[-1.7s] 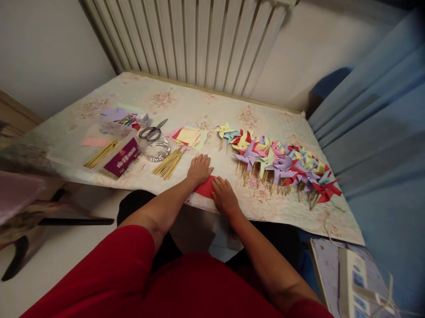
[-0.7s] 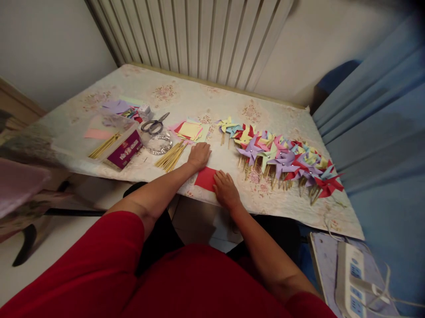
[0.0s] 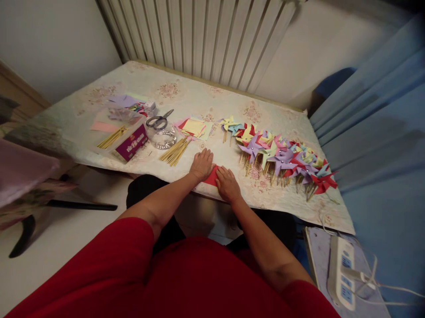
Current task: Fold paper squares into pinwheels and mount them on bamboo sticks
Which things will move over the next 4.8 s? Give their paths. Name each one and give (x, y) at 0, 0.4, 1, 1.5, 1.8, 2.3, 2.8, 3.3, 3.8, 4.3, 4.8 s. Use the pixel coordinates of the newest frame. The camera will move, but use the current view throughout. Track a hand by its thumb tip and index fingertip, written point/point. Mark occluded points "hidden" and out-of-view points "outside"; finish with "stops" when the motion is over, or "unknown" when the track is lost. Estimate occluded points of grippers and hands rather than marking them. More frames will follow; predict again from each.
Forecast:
left hand: (215, 164)/(214, 154) (204, 165)/(201, 154) (191, 170)/(192, 164) (188, 174)/(191, 167) (198, 179)/(200, 167) (208, 190)/(211, 178) (201, 187)/(202, 174) (197, 185)/(197, 173) stops
right hand: (217, 180)/(215, 170) (217, 180)/(216, 170) (223, 199)/(222, 187) (214, 194)/(214, 182) (213, 195)/(213, 183) (216, 197)/(214, 184) (221, 201)/(217, 188) stops

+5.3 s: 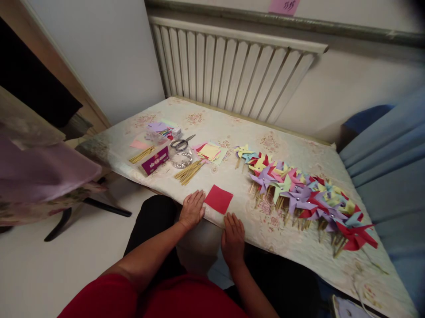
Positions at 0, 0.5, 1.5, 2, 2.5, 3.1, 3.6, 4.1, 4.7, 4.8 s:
red paper square: (218, 200) (218, 200) (218, 200) (218, 200) (218, 200) (218, 198) (216, 186) (216, 183) stops
left hand: (203, 206)/(207, 194) (205, 194)/(206, 192) (214, 175)/(214, 178) (214, 177)/(215, 181) (217, 183)/(218, 185) (216, 189)/(222, 184) (214, 178)/(217, 174) (213, 174)/(216, 170) stops
right hand: (227, 229)/(224, 216) (226, 228)/(223, 216) (224, 226)/(223, 215) (224, 225)/(223, 214) (224, 224)/(224, 214) (224, 224)/(223, 214) (224, 224)/(223, 215) (229, 198)/(232, 195) (218, 181)/(220, 180) (217, 181)/(220, 180)

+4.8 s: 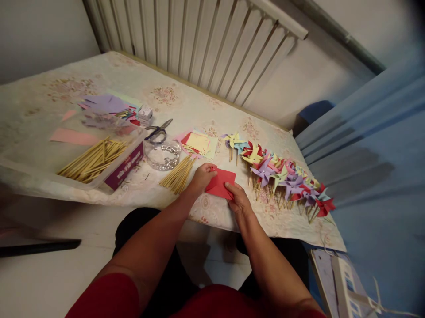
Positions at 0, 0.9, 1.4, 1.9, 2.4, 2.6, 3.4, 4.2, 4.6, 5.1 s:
left hand: (217, 174)/(217, 168) (215, 179)/(216, 172) (213, 185)/(220, 182) (215, 183)/(220, 182) (222, 183)/(221, 185) (222, 184)/(222, 185) (222, 184)/(222, 185) (220, 184)/(221, 185) (220, 185)/(221, 185) (225, 180)/(219, 170)

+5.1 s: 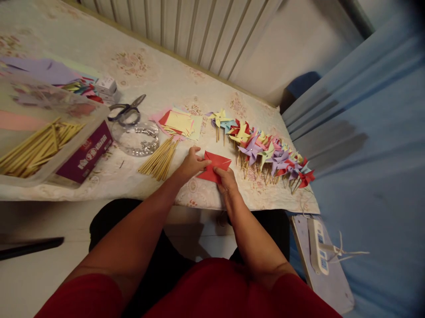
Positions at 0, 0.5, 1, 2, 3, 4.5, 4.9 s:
left hand: (210, 162)/(204, 152) (212, 168)/(213, 164) stops
right hand: (213, 168)/(214, 162) (212, 168)/(213, 162) (211, 168)/(213, 163) (215, 172)/(220, 169) (211, 168)/(212, 173) stops

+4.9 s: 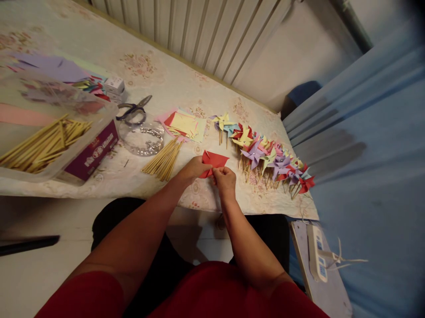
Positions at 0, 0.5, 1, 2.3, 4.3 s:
red paper square: (213, 163) (216, 167) (215, 172) (215, 163) (214, 165)
right hand: (214, 168)/(215, 174) (228, 161)/(232, 155) (216, 173)/(219, 175) (216, 161)/(217, 163) (216, 163)/(216, 161)

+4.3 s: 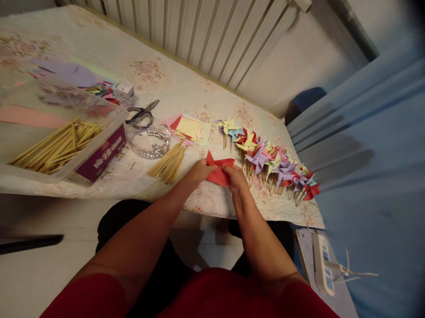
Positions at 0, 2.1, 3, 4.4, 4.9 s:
right hand: (221, 167)/(221, 165) (232, 166)/(228, 172) (228, 178)/(223, 180) stops

